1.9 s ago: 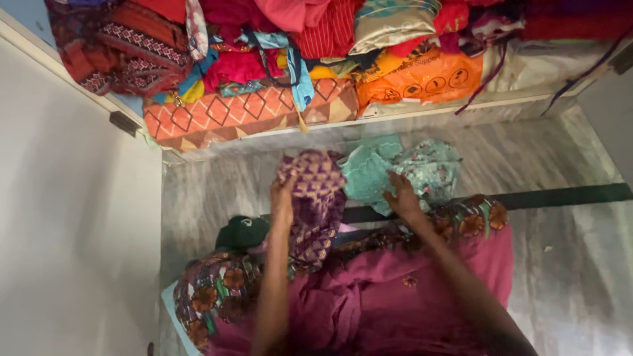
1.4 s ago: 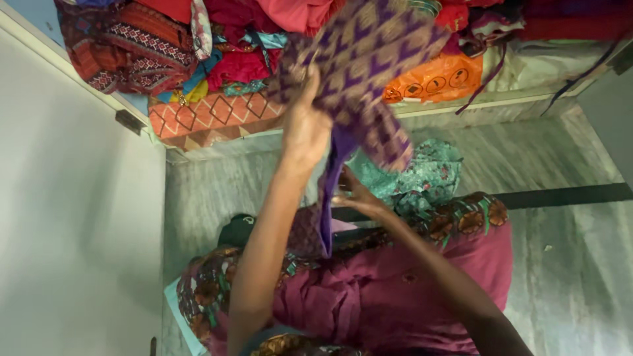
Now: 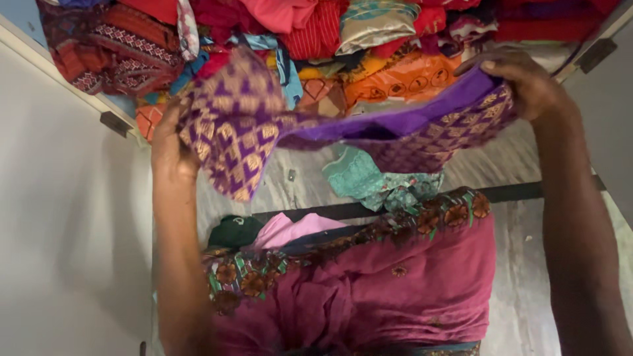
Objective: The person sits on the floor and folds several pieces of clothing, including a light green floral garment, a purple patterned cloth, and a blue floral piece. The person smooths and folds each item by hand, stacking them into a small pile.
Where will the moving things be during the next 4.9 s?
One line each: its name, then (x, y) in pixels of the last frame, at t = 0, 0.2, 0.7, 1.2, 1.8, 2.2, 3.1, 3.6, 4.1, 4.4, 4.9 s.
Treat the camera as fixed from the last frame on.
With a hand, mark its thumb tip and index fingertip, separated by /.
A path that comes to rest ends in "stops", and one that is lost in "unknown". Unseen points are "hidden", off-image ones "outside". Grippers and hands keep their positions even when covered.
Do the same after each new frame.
purple and gold patterned blouse: (341, 131) (359, 153) (377, 167) (382, 154) (344, 136) (334, 170) (323, 137) (343, 168) (341, 179) (363, 189) (375, 187)
left hand: (186, 108)/(191, 92) (196, 122)/(206, 115) (358, 161)/(360, 156) (308, 171)/(296, 171) (256, 161)/(268, 143) (284, 187)/(274, 172) (228, 141)/(219, 123) (299, 180)/(301, 162) (335, 166)/(336, 157) (328, 166)/(332, 158) (368, 144)/(372, 144)
right hand: (486, 69)/(470, 76) (464, 64)/(452, 64) (384, 97)/(385, 98) (430, 91)/(426, 80) (476, 61)/(466, 46) (447, 103)/(446, 72) (423, 127)/(416, 112) (401, 143)/(410, 121) (334, 177)/(326, 168) (376, 143)/(372, 150) (382, 153)/(377, 142)

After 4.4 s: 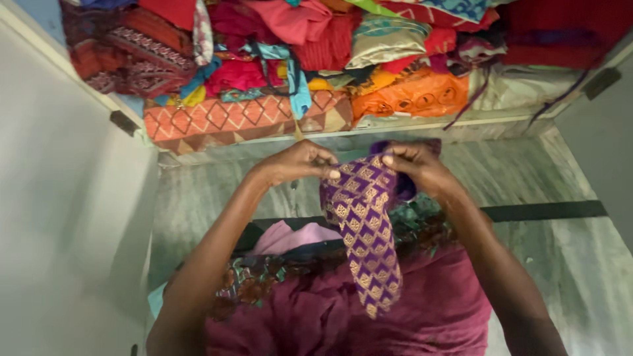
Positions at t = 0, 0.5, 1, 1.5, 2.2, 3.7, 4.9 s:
purple and gold patterned blouse: (368, 203) (382, 202) (473, 183) (409, 157) (329, 182) (360, 208) (341, 211)
left hand: (336, 178)/(340, 170) (378, 159)/(382, 159) (371, 190)/(374, 183) (294, 148)/(284, 137) (268, 216)/(254, 200) (277, 197)/(273, 188) (314, 172)/(307, 172)
right hand: (384, 159)/(379, 165) (390, 168)/(385, 158) (574, 56)/(551, 64) (515, 84)/(524, 82) (410, 173)/(414, 177) (465, 150)/(465, 147) (357, 171)/(357, 156)

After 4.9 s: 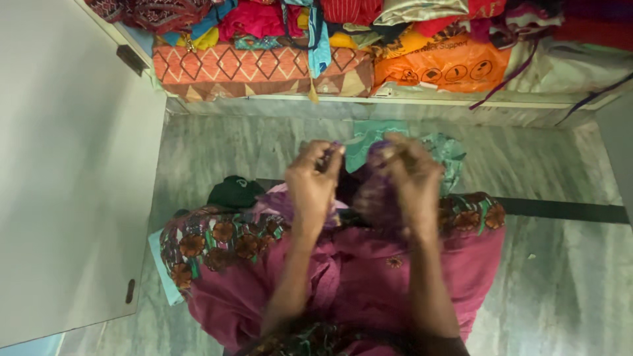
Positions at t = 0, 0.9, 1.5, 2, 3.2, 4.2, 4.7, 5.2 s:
purple and gold patterned blouse: (364, 196) (348, 216) (384, 157) (389, 172) (363, 156) (399, 102) (370, 162) (364, 165)
left hand: (341, 151)/(333, 149) (363, 172)/(362, 149) (314, 179)/(327, 160) (325, 174)/(330, 153) (379, 121)/(387, 64) (322, 131)/(329, 119) (317, 190)/(323, 171) (318, 135)/(294, 126)
right hand: (387, 156)/(390, 138) (367, 162)/(373, 149) (419, 107)/(425, 96) (428, 122)/(434, 110) (384, 144)/(385, 75) (480, 52)/(478, 49) (438, 192)/(424, 193) (392, 153)/(406, 128)

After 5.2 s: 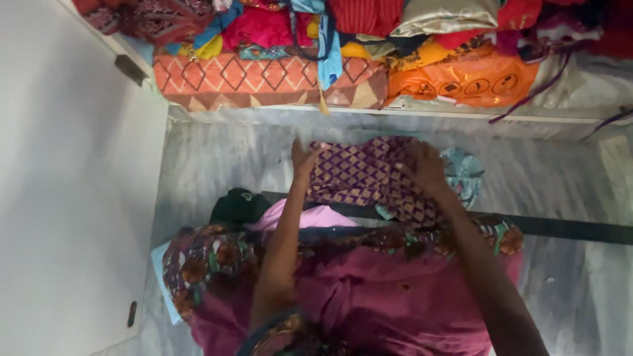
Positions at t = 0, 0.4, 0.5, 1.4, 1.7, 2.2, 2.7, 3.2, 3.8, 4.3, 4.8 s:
purple and gold patterned blouse: (371, 178) (374, 179) (374, 180) (381, 180) (388, 180) (397, 178) (401, 180) (385, 178) (391, 178) (391, 179) (375, 181)
left hand: (323, 146)/(298, 136) (327, 159)/(318, 153) (326, 158)/(318, 152) (353, 177)/(339, 158) (352, 185)/(337, 163) (393, 214)/(389, 179) (421, 207)/(411, 178) (371, 181)/(377, 176) (365, 180)/(357, 174) (398, 196)/(383, 173) (386, 189)/(373, 175)
right hand: (400, 167)/(416, 141) (408, 161)/(426, 148) (408, 162)/(424, 150) (416, 167)/(430, 155) (434, 173)/(453, 155) (433, 193)/(442, 181) (454, 177)/(445, 162) (405, 183)/(429, 150) (417, 173)/(426, 162) (421, 175)/(428, 168) (382, 189)/(383, 176)

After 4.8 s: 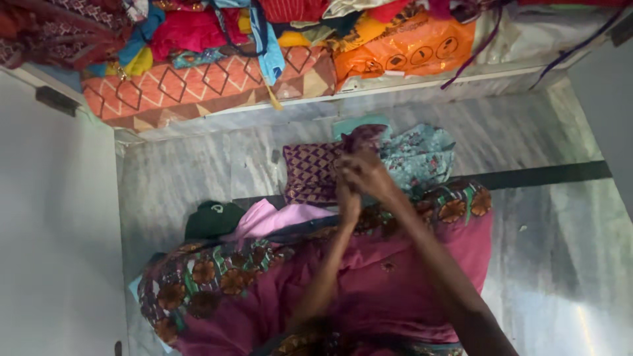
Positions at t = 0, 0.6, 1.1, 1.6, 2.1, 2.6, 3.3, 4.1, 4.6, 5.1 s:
purple and gold patterned blouse: (326, 166) (298, 171) (303, 167) (319, 151) (324, 159) (300, 183) stops
mint green floral blouse: (413, 158) (413, 158) (413, 158) (413, 158) (399, 151) (391, 157) (381, 156) (368, 162) (321, 138) (310, 144)
left hand: (351, 169)/(336, 157) (308, 181)/(320, 175) (345, 184)/(337, 165) (327, 152)/(315, 136) (313, 152)/(301, 138) (308, 174)/(285, 164) (353, 159)/(344, 148) (304, 151)/(295, 133) (205, 169)/(195, 157) (221, 190)/(208, 182)
right hand: (345, 170)/(343, 157) (320, 185)/(323, 158) (337, 166)/(350, 146) (330, 165)/(339, 145) (373, 141)/(383, 108) (378, 143)/(390, 122) (406, 129)/(389, 121) (447, 106)/(447, 91) (467, 121)/(472, 117) (439, 139)/(415, 147)

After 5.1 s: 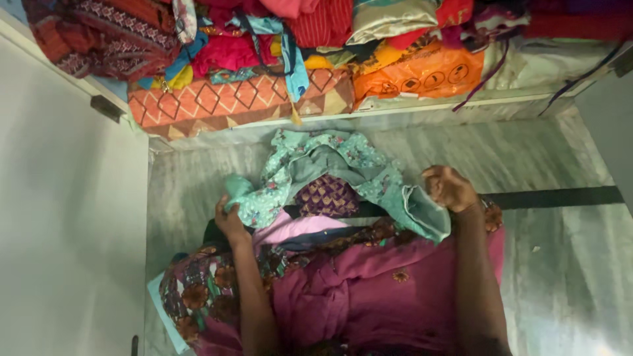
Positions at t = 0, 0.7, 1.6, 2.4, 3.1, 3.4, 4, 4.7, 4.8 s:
mint green floral blouse: (328, 163) (325, 165) (330, 168) (329, 166) (325, 169) (335, 174) (324, 203) stops
left hand: (238, 202)/(227, 193) (292, 210)/(278, 193) (285, 209)/(285, 196) (296, 219)/(298, 205) (274, 220)/(271, 207) (305, 187)/(303, 170) (325, 216)/(322, 197) (338, 238)/(336, 216) (338, 237)/(336, 216)
right hand: (449, 166)/(426, 173) (365, 200)/(364, 187) (407, 171)/(402, 172) (393, 185)/(397, 186) (416, 176)/(410, 166) (375, 190)/(370, 172) (337, 225)/(331, 205) (346, 246)/(340, 229) (346, 246)/(339, 229)

